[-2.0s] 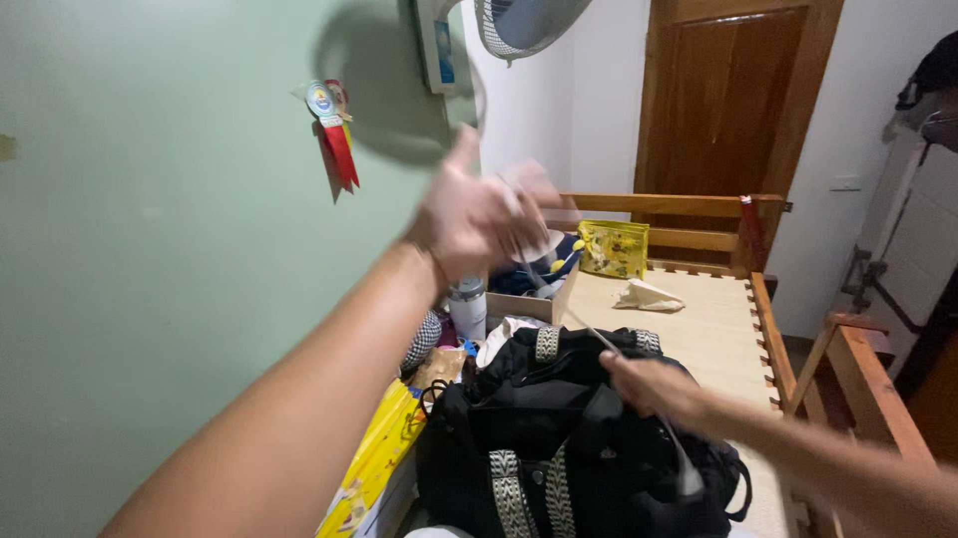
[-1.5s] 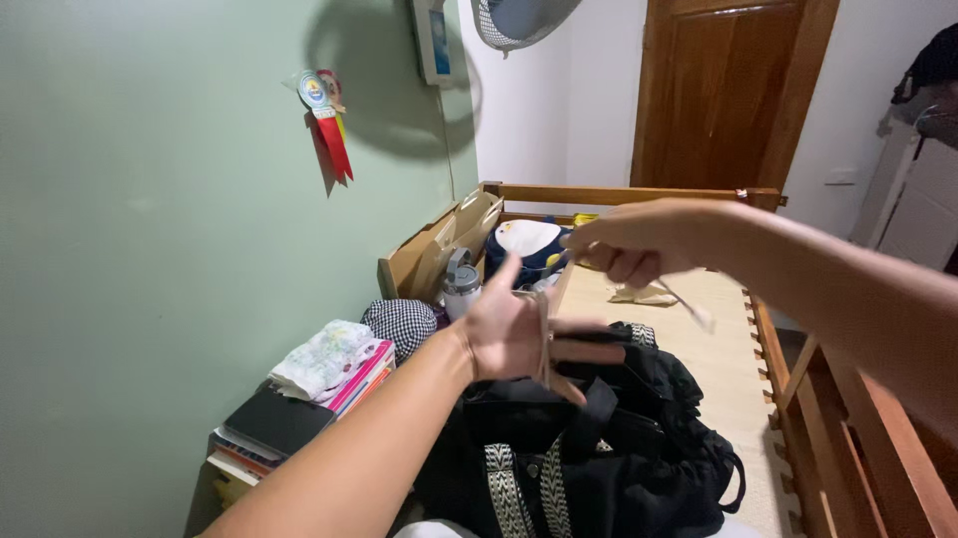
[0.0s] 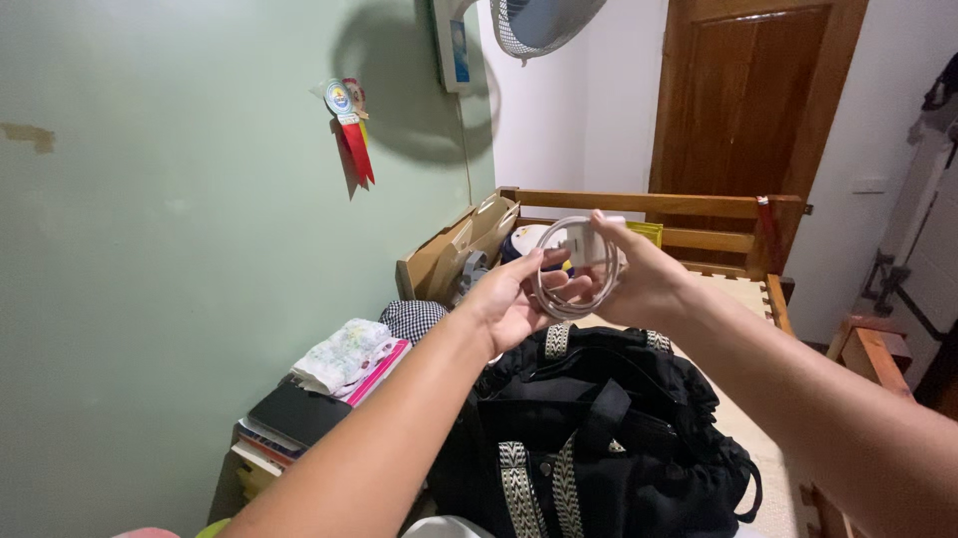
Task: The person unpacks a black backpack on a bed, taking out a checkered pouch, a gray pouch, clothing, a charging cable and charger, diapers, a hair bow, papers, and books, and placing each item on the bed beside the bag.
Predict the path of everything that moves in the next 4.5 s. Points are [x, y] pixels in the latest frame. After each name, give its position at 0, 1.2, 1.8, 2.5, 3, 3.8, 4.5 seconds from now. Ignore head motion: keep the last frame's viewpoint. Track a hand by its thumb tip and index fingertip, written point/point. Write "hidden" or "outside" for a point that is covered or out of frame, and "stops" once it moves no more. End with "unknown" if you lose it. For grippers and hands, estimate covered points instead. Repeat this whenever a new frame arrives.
white charger with cable: [578, 265] [332, 367] [331, 340] [340, 349] stops
black bag with patterned straps: [591, 436] [591, 436] [591, 436] [591, 436] [591, 436] [591, 436] [588, 476]
left hand: [534, 253]/[565, 259] [315, 389]/[326, 383] [329, 359]/[332, 364] [354, 352]/[319, 327] [354, 369]/[319, 344] [519, 384]/[530, 378] outside
right hand: [604, 218]/[578, 247] [312, 345]/[333, 353] [309, 338]/[326, 339] [332, 312]/[335, 292] [382, 358]/[368, 346] [585, 416]/[585, 426] [601, 457]/[597, 489]

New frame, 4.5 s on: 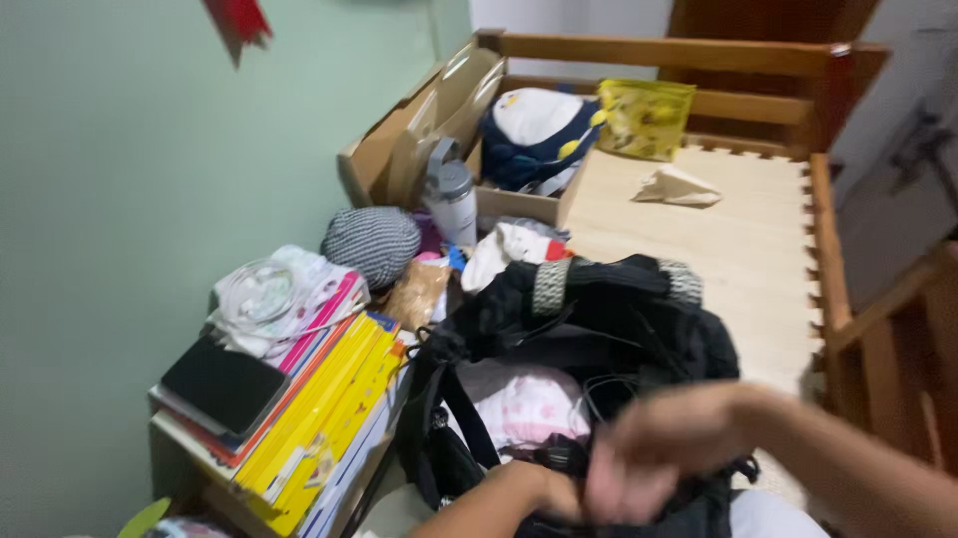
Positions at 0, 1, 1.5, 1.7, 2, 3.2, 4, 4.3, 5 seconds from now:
white charger with long cable: [606, 392] [606, 382] [785, 66] outside [777, 110] [670, 188] [754, 129] outside [688, 154]
black bag with patterned straps: [576, 396] [578, 386] [624, 450] [624, 450] [574, 422] hidden hidden hidden hidden
left hand: [573, 523]/[560, 518] [561, 442]/[546, 445] [817, 93]/outside [711, 259]/[652, 153] [597, 533]/[610, 473] [575, 255]/[570, 264] [644, 200]/[637, 182] [635, 14]/[724, 96] outside
right hand: [604, 446]/[595, 480] [618, 398]/[624, 366] [786, 76]/outside outside outside/[726, 58] unknown

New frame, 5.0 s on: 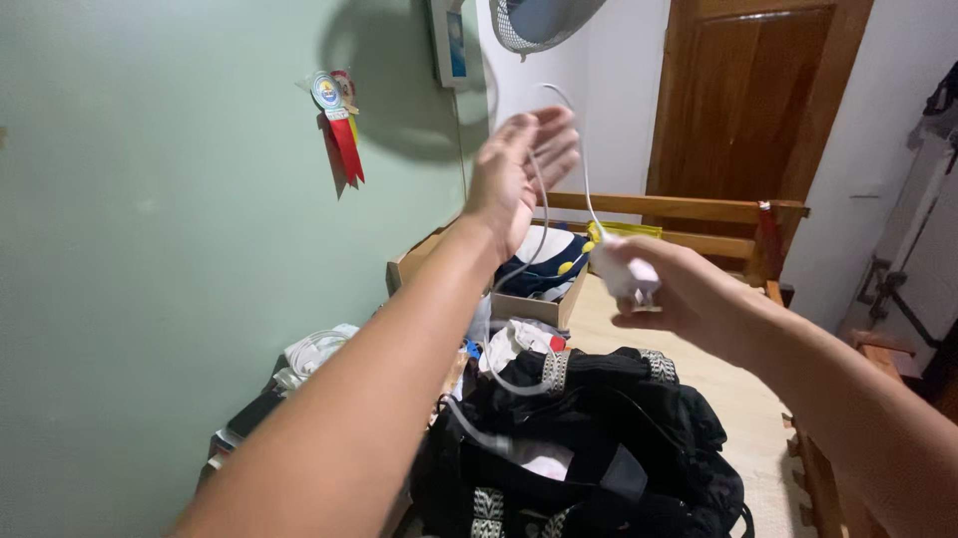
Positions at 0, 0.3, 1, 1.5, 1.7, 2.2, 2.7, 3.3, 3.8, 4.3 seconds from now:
white charger with long cable: [602, 236] [604, 250] [534, 215] [504, 237] [538, 247] [547, 291] [458, 227] [540, 257] [551, 287] [549, 285]
left hand: [528, 118]/[559, 116] [594, 223]/[605, 245] [504, 161]/[529, 169] [466, 160]/[517, 164] [508, 190]/[568, 203] [542, 226]/[571, 249] [417, 180]/[450, 177] [527, 191]/[597, 212] [511, 227]/[578, 259] [539, 227]/[598, 239]
right hand: [615, 243]/[605, 259] [619, 239]/[627, 234] [544, 336]/[530, 347] [632, 318]/[608, 324] [625, 272]/[617, 294] [585, 250]/[576, 267] [606, 477]/[602, 465] [621, 303]/[609, 325] [600, 228]/[619, 183] [618, 302]/[599, 326]

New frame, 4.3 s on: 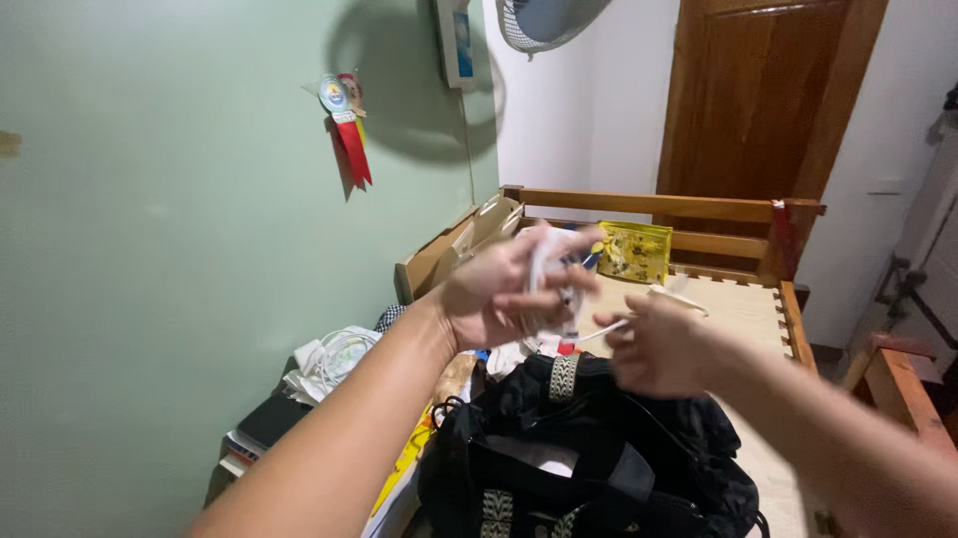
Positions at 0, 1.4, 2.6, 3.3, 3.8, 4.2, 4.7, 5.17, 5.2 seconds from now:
white charger with long cable: [554, 284] [368, 342] [349, 331] [332, 366] stops
black bag with patterned straps: [584, 451] [584, 451] [584, 451] [584, 451] [584, 451] [584, 451] [591, 487] stops
left hand: [541, 225]/[602, 236] [389, 303]/[379, 324] [325, 323]/[339, 321] [306, 370]/[304, 369] [345, 357]/[286, 343] [456, 342]/[453, 317] outside outside outside
right hand: [625, 300]/[605, 325] [514, 411]/[508, 389] [364, 317]/[348, 312] [387, 331]/[385, 327] [509, 345]/[499, 329] [556, 383]/[540, 384] outside [591, 507]/[596, 509] [588, 500]/[595, 506]

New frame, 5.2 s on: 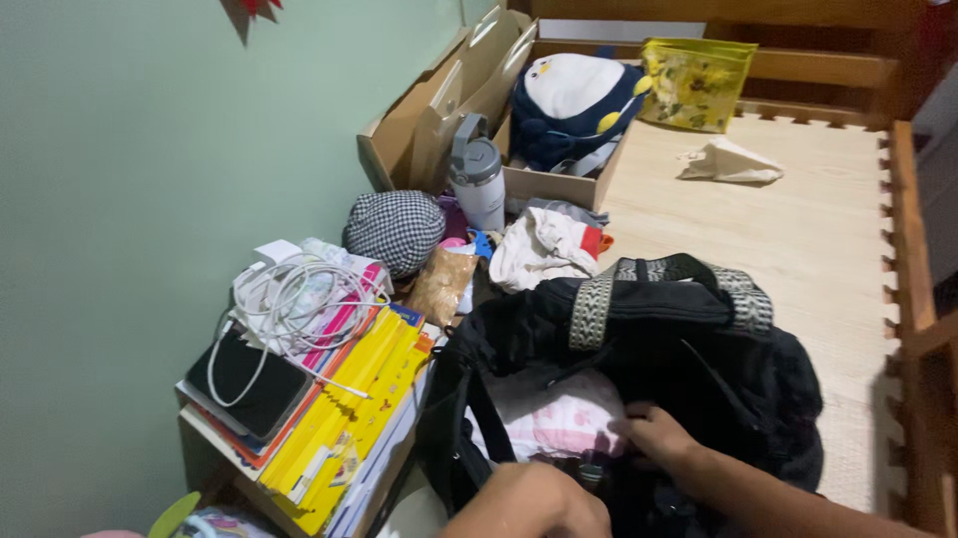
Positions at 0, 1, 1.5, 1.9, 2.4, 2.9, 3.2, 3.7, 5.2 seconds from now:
pink and white diaper: [554, 415] [525, 347] [234, 427] [183, 389] [260, 365] [223, 390] stops
plaid hair bow: [591, 474] hidden hidden hidden hidden hidden [575, 489] [606, 389] [245, 331]
black bag with patterned straps: [621, 411] [580, 411] [580, 411] [580, 411] [580, 411] [580, 411] [626, 409] [583, 408] [583, 408]
left hand: [584, 527]/[561, 520] [441, 333]/[467, 289] [172, 479]/[229, 392] [162, 424]/[198, 372] [256, 390]/[176, 413] [551, 391]/[561, 371] [535, 513]/[517, 510] [567, 385]/[571, 381] [207, 372]/[189, 380]
right hand: [615, 424]/[621, 425] [582, 362]/[533, 353] [296, 404]/[301, 296] [222, 371]/[213, 298] [465, 270]/[451, 263] [601, 444]/[604, 423] [581, 521]/[587, 456] [629, 396]/[603, 397] [224, 302]/[230, 282]

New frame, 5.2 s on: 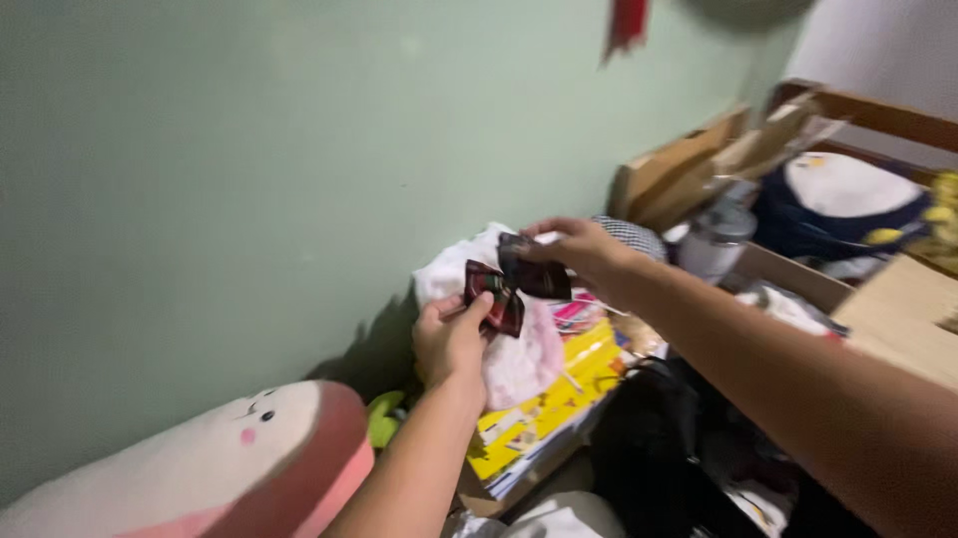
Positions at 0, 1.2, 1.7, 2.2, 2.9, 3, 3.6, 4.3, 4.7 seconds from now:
plaid hair bow: [513, 282] [467, 300] stops
folded dinosaur-print clothing: [744, 493] hidden [723, 515] outside outside outside [898, 407] [774, 296] [751, 317]
black bag with patterned straps: [748, 456] [748, 456] [836, 518] [801, 520] stops
left hand: [485, 300]/[463, 301] [781, 462]/[794, 450] [749, 472]/[752, 469] [836, 466]/[800, 438] outside outside [847, 371]/[834, 337] [722, 320]/[722, 324] [708, 345]/[709, 339]
right hand: [526, 255]/[524, 242] [820, 508]/[804, 510] [733, 484]/[719, 491] outside outside outside outside/[936, 391] [798, 267]/[789, 257] [771, 280]/[768, 265]

